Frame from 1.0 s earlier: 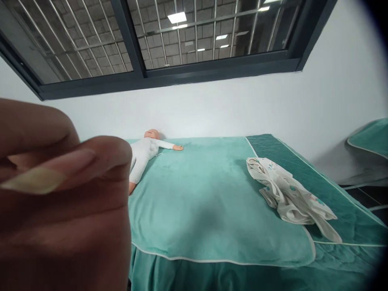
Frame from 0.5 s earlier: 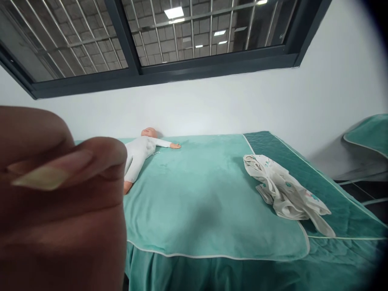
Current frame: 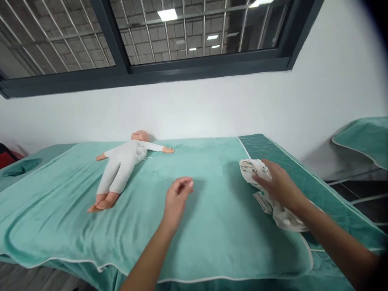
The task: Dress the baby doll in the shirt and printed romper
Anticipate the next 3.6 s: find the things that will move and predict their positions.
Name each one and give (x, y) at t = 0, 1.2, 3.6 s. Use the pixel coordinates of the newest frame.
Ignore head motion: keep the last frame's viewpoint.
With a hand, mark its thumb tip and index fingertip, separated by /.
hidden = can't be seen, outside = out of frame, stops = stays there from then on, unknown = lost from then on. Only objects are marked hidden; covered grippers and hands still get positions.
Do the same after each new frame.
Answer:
white printed baby shirt: (274, 198) (206, 198) (203, 191)
printed baby romper: (281, 194) (198, 170) (245, 170)
left hand: (192, 183)/(192, 181) (192, 174)/(193, 169) (181, 171)/(185, 169)
right hand: (255, 173)/(260, 159) (198, 176)/(194, 166) (248, 178)/(250, 157)

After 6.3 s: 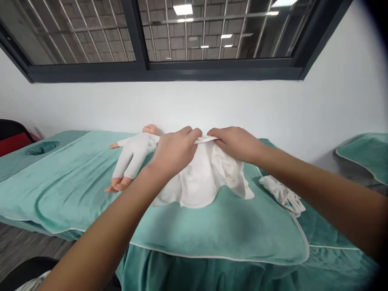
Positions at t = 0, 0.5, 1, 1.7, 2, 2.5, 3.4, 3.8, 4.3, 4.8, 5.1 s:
white printed baby shirt: (201, 172) (212, 162) (209, 188) (206, 183) (206, 173) (207, 170) (206, 168) (205, 168) (207, 168) (209, 168) (211, 169)
left hand: (193, 143)/(200, 140) (172, 144)/(174, 142) (183, 166)/(183, 161) (194, 165)/(191, 157) (197, 158)/(194, 150) (199, 154)/(194, 150) (198, 169)/(193, 163) (188, 179)/(187, 173) (172, 166)/(169, 161) (167, 155)/(165, 151) (163, 157)/(163, 153)
right hand: (218, 142)/(210, 143) (256, 146)/(245, 145) (228, 166)/(221, 160) (212, 167)/(217, 159) (211, 158)/(217, 151) (211, 156)/(217, 151) (211, 170)/(216, 162) (215, 187)/(218, 175) (201, 184)/(205, 172) (186, 161)/(187, 156) (185, 161)/(185, 157)

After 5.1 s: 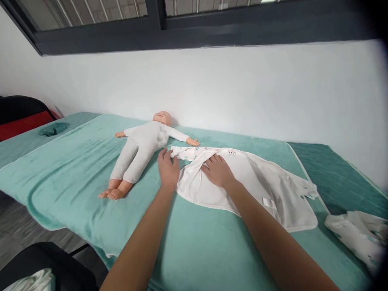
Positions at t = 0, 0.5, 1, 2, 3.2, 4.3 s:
white printed baby shirt: (238, 181) (241, 181) (241, 183) (245, 183) (238, 181) (238, 179)
left hand: (174, 157)/(174, 151) (189, 176)/(187, 179) (206, 195)/(208, 185) (218, 195)/(222, 194) (203, 195)/(205, 194) (207, 186)/(211, 179)
right hand: (202, 165)/(202, 158) (203, 184)/(205, 170) (202, 162)/(210, 162) (226, 155)/(225, 160) (204, 156)/(205, 147) (207, 161)/(206, 154)

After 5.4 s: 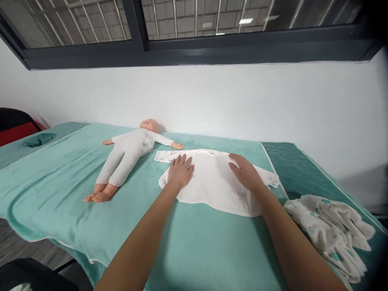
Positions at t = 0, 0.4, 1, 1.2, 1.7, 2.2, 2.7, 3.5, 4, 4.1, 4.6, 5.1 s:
baby doll: (133, 145) (133, 145) (133, 145) (133, 145) (133, 145) (138, 146) (211, 163) (217, 170) (221, 174) (223, 173) (224, 173) (228, 174)
white printed baby shirt: (211, 179) (214, 178) (210, 181) (210, 181) (210, 181) (210, 181) (210, 181) (210, 181) (195, 189) (197, 189) (195, 184) (196, 181)
left hand: (193, 165)/(191, 158) (201, 187)/(203, 191) (183, 206)/(186, 207) (171, 208)/(175, 206) (106, 160)/(108, 158) (122, 146)/(131, 153) (198, 168)/(202, 167) (199, 170)/(204, 173) (189, 166)/(191, 162) (187, 165)/(188, 163) (180, 157)/(180, 161) (172, 156)/(172, 159)
right hand: (230, 164)/(227, 157) (232, 167)/(233, 159) (246, 240)/(250, 213) (232, 265)/(238, 239) (150, 142)/(157, 133) (144, 127)/(151, 130) (212, 137)/(215, 138) (208, 152)/(207, 142) (186, 155)/(183, 153) (188, 156)/(184, 153) (189, 155)/(190, 150) (192, 155)/(195, 151)

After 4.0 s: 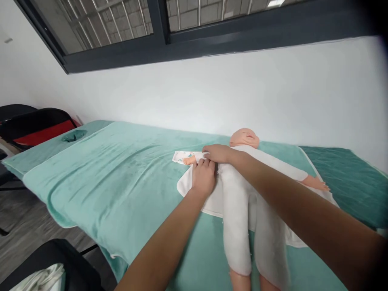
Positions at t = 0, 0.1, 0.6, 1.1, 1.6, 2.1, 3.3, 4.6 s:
baby doll: (250, 182) (253, 181) (255, 182) (261, 184) (260, 183) (255, 181) (248, 180) (249, 181)
white printed baby shirt: (215, 194) (217, 194) (216, 189) (217, 185) (217, 187) (215, 187) (218, 174) (226, 174)
left hand: (210, 169)/(213, 164) (208, 168)/(209, 165) (201, 158)/(201, 162) (192, 156)/(192, 160) (197, 159)/(198, 164) (204, 160)/(206, 162) (240, 156)/(240, 157) (253, 155)/(249, 152)
right hand: (207, 156)/(204, 154) (210, 158)/(204, 154) (211, 156)/(212, 151) (215, 157)/(218, 153) (216, 159)/(219, 155) (211, 156)/(216, 154) unknown

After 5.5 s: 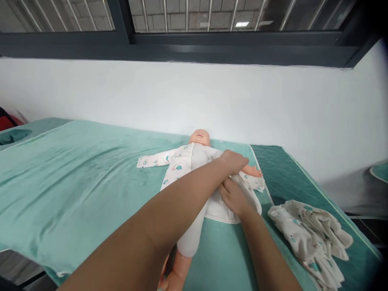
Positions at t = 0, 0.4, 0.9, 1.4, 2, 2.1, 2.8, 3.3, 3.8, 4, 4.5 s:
white printed baby shirt: (185, 163) (184, 164) (219, 189) (223, 186) (220, 187) (217, 182) (193, 169) (191, 170) stops
left hand: (238, 169)/(242, 167) (233, 164)/(238, 162) (229, 162)/(234, 162) (229, 165)/(228, 165) (225, 168)/(226, 161) (221, 165)/(222, 156) (212, 146)/(214, 144) (179, 159)/(182, 155) (159, 209)/(164, 198) (167, 204)/(172, 195) (159, 206)/(163, 206)
right hand: (215, 182)/(208, 170) (231, 177)/(234, 168) (249, 172)/(252, 177) (269, 167)/(274, 175) (237, 174)/(231, 160) (228, 180)/(224, 160) (218, 184)/(212, 172) (204, 193)/(203, 174) (212, 203)/(217, 185) (216, 202)/(220, 192) (224, 207)/(227, 194)

